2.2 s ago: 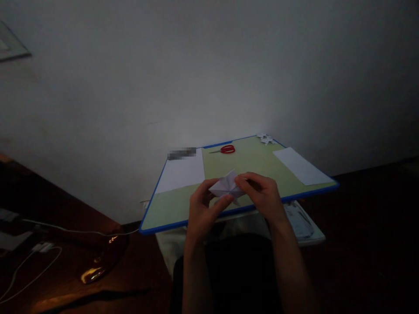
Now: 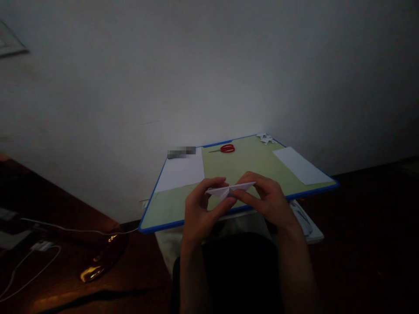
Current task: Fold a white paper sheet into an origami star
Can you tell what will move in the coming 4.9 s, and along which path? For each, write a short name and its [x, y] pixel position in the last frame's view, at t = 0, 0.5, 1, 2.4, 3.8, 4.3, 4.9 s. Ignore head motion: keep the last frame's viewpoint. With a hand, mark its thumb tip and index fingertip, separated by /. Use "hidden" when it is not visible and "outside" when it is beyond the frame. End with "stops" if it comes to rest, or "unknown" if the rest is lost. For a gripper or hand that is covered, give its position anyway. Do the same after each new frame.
folded white origami paper: [230, 190] [230, 191] [232, 190] [233, 185] [230, 187] [232, 188] [235, 177]
left hand: [235, 198]/[226, 184] [233, 197]/[228, 194] [233, 195]/[229, 196] [231, 191]/[227, 192] [224, 191]/[223, 188] [226, 192]/[226, 187] [227, 187]/[231, 183]
right hand: [233, 192]/[236, 195] [233, 194]/[235, 197] [235, 193]/[238, 196] [234, 185]/[236, 185] [236, 190]/[237, 188] [234, 191]/[236, 188] [238, 177]/[242, 179]

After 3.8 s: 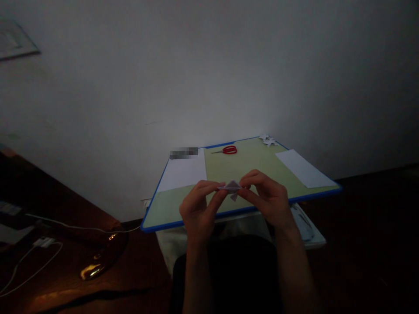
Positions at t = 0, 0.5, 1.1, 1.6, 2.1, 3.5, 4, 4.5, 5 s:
folded white origami paper: [232, 188] [234, 189] [237, 178] [235, 177] [227, 178] [226, 179] [223, 177] [229, 181] [227, 184]
left hand: [226, 192]/[226, 189] [228, 193]/[229, 188] [229, 188]/[233, 184] [223, 185]/[221, 180] [224, 186]/[216, 188] [226, 186]/[216, 183] [222, 184]/[213, 182] [225, 185]/[218, 181] [223, 186]/[220, 184]
right hand: [238, 192]/[240, 189] [236, 192]/[238, 189] [241, 178]/[244, 181] [237, 180]/[244, 180] [235, 183]/[239, 179] [231, 182]/[233, 184] [228, 183]/[227, 182] [232, 184]/[234, 176] [231, 185]/[236, 162]

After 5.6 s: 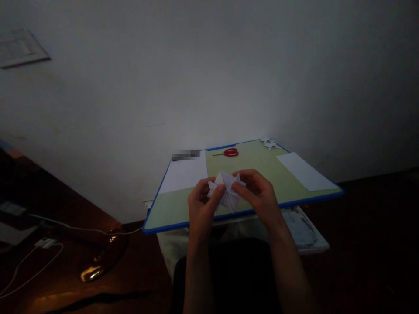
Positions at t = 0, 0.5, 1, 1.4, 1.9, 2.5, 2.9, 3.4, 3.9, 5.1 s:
folded white origami paper: [228, 188] [231, 185] [229, 184] [223, 187] [225, 191] [224, 188] stops
left hand: [224, 186]/[220, 182] [230, 190]/[221, 182] [219, 189]/[217, 184] [212, 191]/[214, 186] [212, 191]/[217, 190] [221, 198]/[226, 196] [222, 200]/[227, 199] [220, 201]/[224, 200] [220, 197]/[221, 200] [219, 194]/[220, 196]
right hand: [232, 185]/[235, 177] [236, 182]/[241, 169] [235, 185]/[234, 184] [233, 192]/[226, 192] [235, 201]/[223, 196] [231, 200]/[227, 199] [230, 201]/[227, 202] [226, 198]/[222, 201] [224, 195]/[225, 198] [227, 192]/[225, 193]

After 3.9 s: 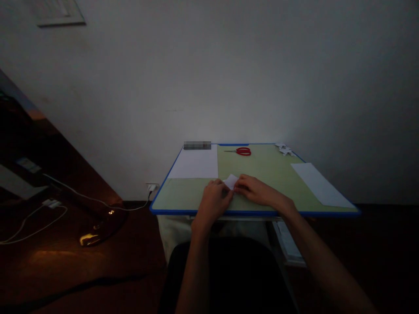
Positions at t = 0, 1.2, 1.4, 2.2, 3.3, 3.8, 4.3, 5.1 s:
left hand: [230, 192]/[231, 195] [230, 188]/[230, 191] [230, 189]/[230, 191] [228, 188]/[229, 191] [229, 187]/[229, 186] [230, 187]/[232, 188] stops
right hand: [235, 191]/[235, 194] [238, 188]/[235, 190] [237, 188]/[235, 189] [239, 187]/[238, 189] [238, 191]/[235, 192] [239, 191]/[232, 184] [238, 191]/[232, 187] [241, 194]/[237, 196]

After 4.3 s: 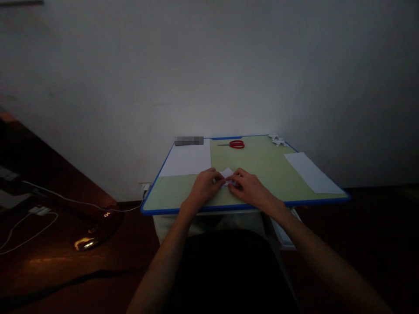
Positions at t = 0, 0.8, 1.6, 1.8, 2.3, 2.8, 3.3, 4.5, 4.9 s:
folded white origami paper: [227, 176] [229, 177] [225, 187] stops
left hand: [223, 181]/[224, 182] [224, 180]/[226, 182] [221, 197]/[224, 198] [222, 198]/[225, 197] [222, 199]/[227, 197] [222, 199]/[227, 196] [223, 199]/[228, 197] [221, 200]/[225, 201] [220, 208]/[225, 201]
right hand: [230, 185]/[225, 181] [233, 188]/[229, 190] [234, 200]/[230, 200] [234, 201]/[229, 199] [234, 201]/[229, 201] [236, 204]/[230, 201] [236, 206]/[231, 204] [233, 207]/[225, 200] [232, 207]/[226, 202]

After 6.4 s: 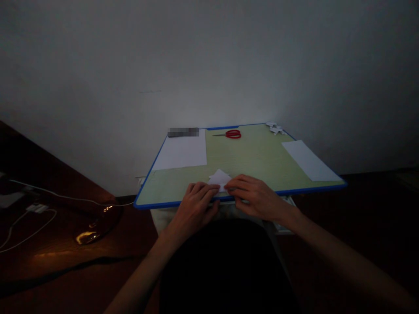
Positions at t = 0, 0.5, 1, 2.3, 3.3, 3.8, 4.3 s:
folded white origami paper: [219, 181] [219, 180] [219, 179] [214, 190] [223, 165] [224, 147] [225, 149]
left hand: [217, 201]/[221, 194] [214, 201]/[220, 192] [214, 202]/[220, 192] [189, 208]/[191, 205] [221, 180]/[216, 180] [229, 153]/[224, 159] [225, 155]/[225, 159]
right hand: [235, 198]/[227, 198] [227, 201]/[218, 195] [225, 203]/[217, 193] [225, 203]/[213, 198] [223, 175]/[226, 175] [234, 154]/[235, 161] [228, 155]/[229, 162]

